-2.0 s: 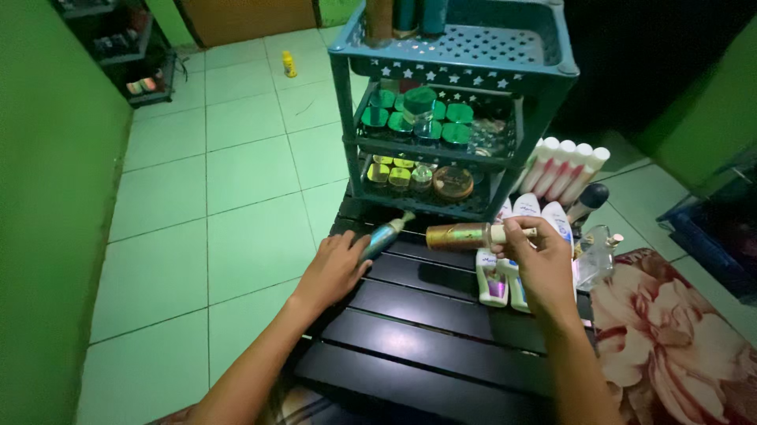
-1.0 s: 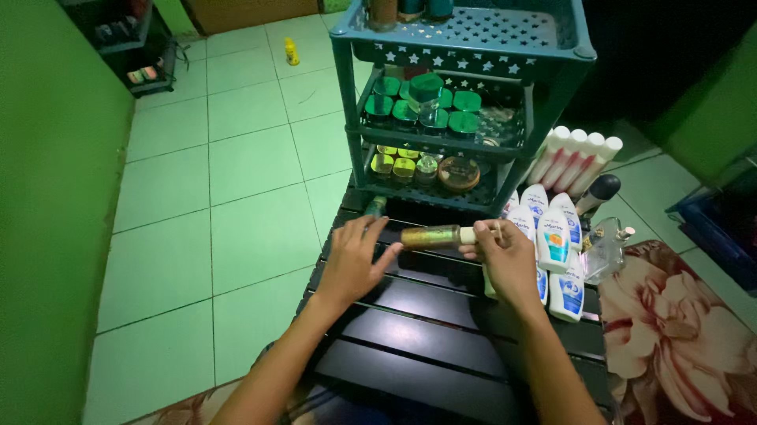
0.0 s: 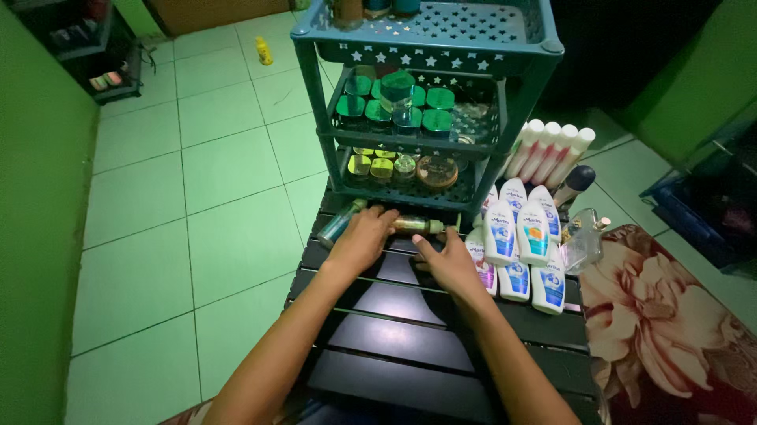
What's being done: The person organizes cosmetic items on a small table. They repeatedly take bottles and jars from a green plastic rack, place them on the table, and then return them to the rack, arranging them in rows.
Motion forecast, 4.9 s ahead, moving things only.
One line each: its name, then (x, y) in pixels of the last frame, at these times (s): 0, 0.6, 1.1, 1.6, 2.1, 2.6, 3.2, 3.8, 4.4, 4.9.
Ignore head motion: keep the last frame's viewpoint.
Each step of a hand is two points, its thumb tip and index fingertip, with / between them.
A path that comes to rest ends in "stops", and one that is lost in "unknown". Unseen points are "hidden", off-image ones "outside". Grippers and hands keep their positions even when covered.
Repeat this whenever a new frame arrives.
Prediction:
small blue pump bottle: (339, 223) (339, 223) (345, 217) (349, 224) (354, 212) (349, 219) (340, 233) stops
copper pump bottle: (347, 12) (347, 12) (347, 12) (347, 12) (347, 12) (347, 12) (347, 12) (347, 12) outside outside
left hand: (392, 229)/(396, 212) (382, 233)/(395, 209) (342, 238)/(335, 206) (358, 243)/(339, 221) (380, 241)/(359, 217) (403, 239)/(382, 211) (379, 89)/(339, 33) outside outside outside
right hand: (416, 238)/(430, 233) (412, 238)/(440, 226) (407, 246)/(441, 227) (405, 249)/(438, 230) (406, 246)/(432, 222) (412, 241)/(428, 218) (420, 99)/(437, 61) (414, 7)/outside outside outside

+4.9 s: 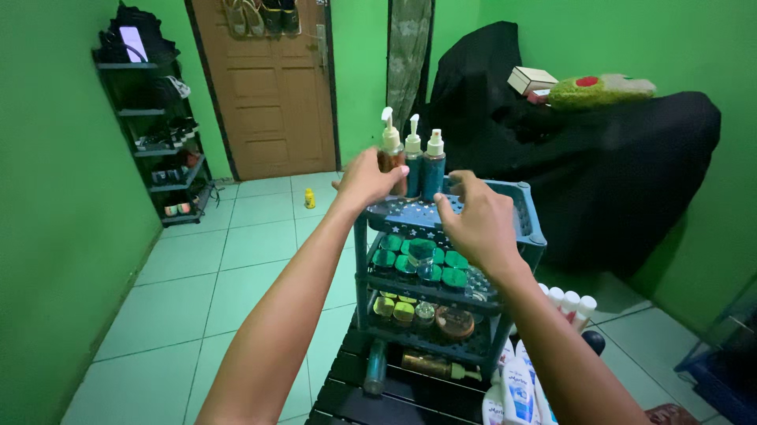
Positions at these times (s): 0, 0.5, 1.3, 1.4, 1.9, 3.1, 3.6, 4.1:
copper pump bottle: (394, 163) (410, 152) (425, 210) (423, 220) (428, 329) (427, 408) (426, 395) (428, 395)
left hand: (408, 170)/(383, 159) (429, 154)/(405, 132) (447, 200)/(426, 197) (450, 216)/(430, 211) (437, 332)/(424, 309) (411, 416)/(429, 394) (411, 406)/(420, 384) (411, 406)/(422, 390)
right hand: (437, 196)/(453, 175) (441, 193)/(457, 168) (444, 221)/(451, 211) (447, 220)/(452, 211) (458, 314)/(452, 301) outside/(463, 414) (474, 413)/(480, 409) (472, 407)/(482, 406)

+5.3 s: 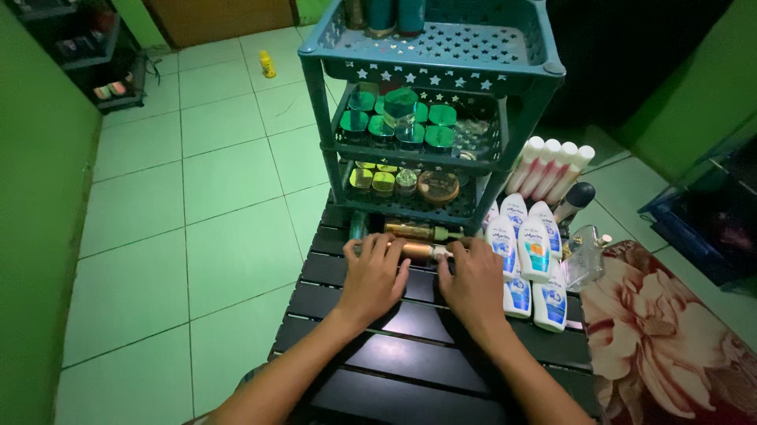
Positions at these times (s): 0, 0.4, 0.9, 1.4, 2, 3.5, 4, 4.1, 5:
teal spray bottle: (412, 15) (412, 15) (412, 15) (412, 15) (412, 15) outside outside outside (423, 226)
left hand: (408, 264)/(402, 242) (420, 268)/(405, 238) (411, 252)/(394, 217) (407, 207)/(380, 171) (416, 29)/outside outside outside outside (400, 229)/(390, 201)
right hand: (440, 260)/(450, 248) (435, 258)/(445, 243) (437, 238)/(450, 222) (428, 201)/(437, 180) (431, 18)/outside outside outside outside (468, 228)/(472, 218)

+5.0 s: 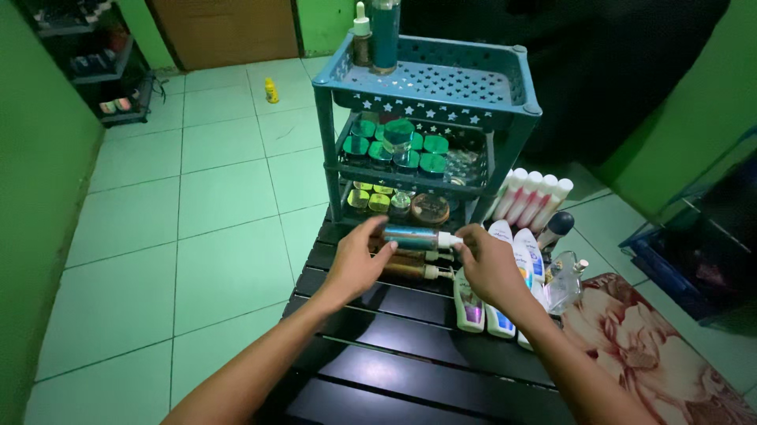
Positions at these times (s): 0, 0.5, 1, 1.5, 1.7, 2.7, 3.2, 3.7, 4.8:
teal pump bottle: (384, 32) (384, 32) (384, 32) (384, 32) (384, 32) (384, 32) (384, 32) (386, 5) outside
left hand: (394, 243)/(385, 217) (396, 252)/(395, 234) (392, 251)/(387, 233) (403, 258)/(391, 232) (405, 259)/(394, 232) (436, 91)/(414, 41) (415, 47)/(390, 16) (410, 26)/outside outside
right hand: (456, 245)/(459, 236) (450, 266)/(447, 258) (442, 266)/(444, 255) (433, 268)/(437, 250) (429, 266)/(436, 247) (449, 64)/(461, 49) (432, 24)/(446, 5) (429, 18)/(443, 1) (452, 4)/outside

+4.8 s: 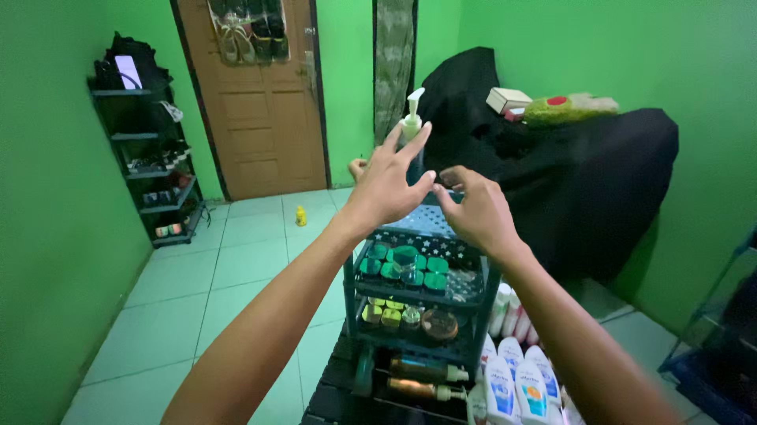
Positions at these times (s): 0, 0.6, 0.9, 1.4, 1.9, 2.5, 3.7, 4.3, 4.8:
teal pump bottle: (413, 153) (418, 223) (415, 258) (408, 287) (409, 333) (385, 406) (368, 415) (367, 415) (366, 405)
left hand: (432, 180)/(428, 124) (417, 228)/(411, 185) (412, 256)/(411, 222) (404, 295)/(399, 249) (403, 335)/(402, 305) (387, 407)/(379, 372) outside/(362, 405) outside/(361, 419) outside/(358, 410)
right hand: (436, 189)/(442, 177) (419, 251)/(425, 227) (416, 282)/(420, 242) (410, 325)/(422, 267) (416, 373)/(422, 321) outside/(389, 393) outside/(373, 420) outside/(375, 417) outside/(381, 413)

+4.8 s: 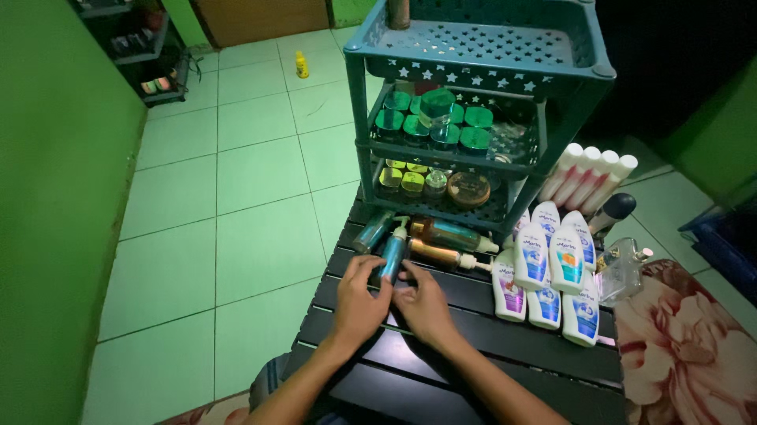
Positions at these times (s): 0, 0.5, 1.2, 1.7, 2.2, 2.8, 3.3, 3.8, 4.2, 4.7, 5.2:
teal spray bottle: (457, 236) (457, 236) (457, 236) (455, 247) (449, 231) (465, 220) (442, 235) (438, 230) (449, 234) stops
teal pump bottle: (392, 255) (393, 245) (399, 238) stops
left hand: (387, 275)/(383, 260) (384, 273)/(377, 257) (408, 279)/(396, 267) (430, 281)/(429, 259) (432, 274)/(432, 255) (434, 264)/(432, 253) (434, 266)/(427, 254) (424, 264)/(424, 257) (436, 270)/(431, 258) (440, 287)/(436, 267) (443, 290)/(437, 262)
right hand: (395, 293)/(405, 261) (398, 283)/(407, 265) (448, 274)/(454, 264) (455, 261)/(463, 233) (450, 247)/(449, 217) (467, 237)/(469, 206) (459, 251)/(446, 220) (447, 250)/(449, 215) (452, 271)/(458, 244) (446, 288)/(452, 267) (449, 285)/(453, 263)

